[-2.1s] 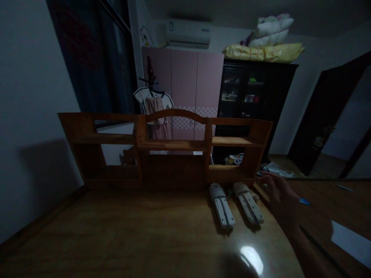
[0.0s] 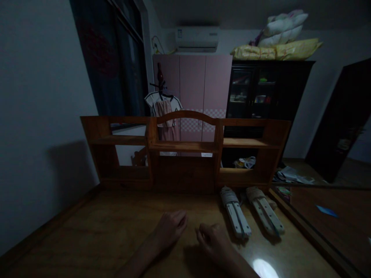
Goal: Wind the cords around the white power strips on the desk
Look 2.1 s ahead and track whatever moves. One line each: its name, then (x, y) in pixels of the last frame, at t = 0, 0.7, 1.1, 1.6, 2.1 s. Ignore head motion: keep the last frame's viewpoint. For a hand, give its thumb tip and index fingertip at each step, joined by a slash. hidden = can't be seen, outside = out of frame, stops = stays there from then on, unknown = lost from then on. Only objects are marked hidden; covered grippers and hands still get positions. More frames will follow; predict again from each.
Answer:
left hand: (186, 218)/(184, 224) (189, 229)/(181, 235) (190, 235)/(180, 236) stops
right hand: (201, 231)/(202, 240) (197, 236)/(199, 247) (192, 239)/(194, 246) stops

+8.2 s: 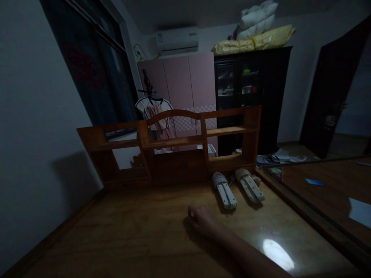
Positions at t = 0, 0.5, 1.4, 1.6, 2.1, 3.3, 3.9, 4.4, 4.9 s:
cream power strip with beige cord: (250, 186) (246, 184) (212, 160) (180, 185) (185, 196) stops
right hand: (191, 220)/(189, 216) (244, 181)/(249, 174) (214, 169)/(217, 164) (187, 189)/(186, 192) (186, 204)/(189, 197) (188, 205)/(187, 194) (188, 202)/(187, 198) stops

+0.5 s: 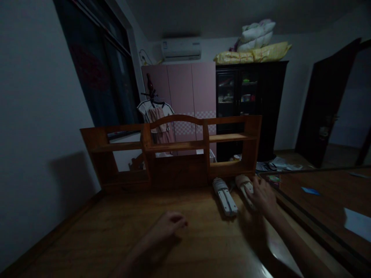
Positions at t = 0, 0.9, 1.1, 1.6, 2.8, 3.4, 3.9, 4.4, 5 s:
cream power strip with beige cord: (248, 192) (216, 167) (184, 190) (187, 202) stops
left hand: (185, 215)/(183, 221) (167, 195)/(173, 200) (160, 192)/(172, 197) (178, 205)/(177, 197) (176, 208)/(179, 200) (178, 205)/(179, 199) (177, 203)/(174, 203) (177, 203)/(175, 203) (171, 197)/(170, 200)
right hand: (247, 188)/(251, 181) (218, 175)/(221, 170) (191, 194)/(189, 198) (189, 210)/(191, 202) (191, 211)/(190, 200) (191, 208)/(190, 203) stops

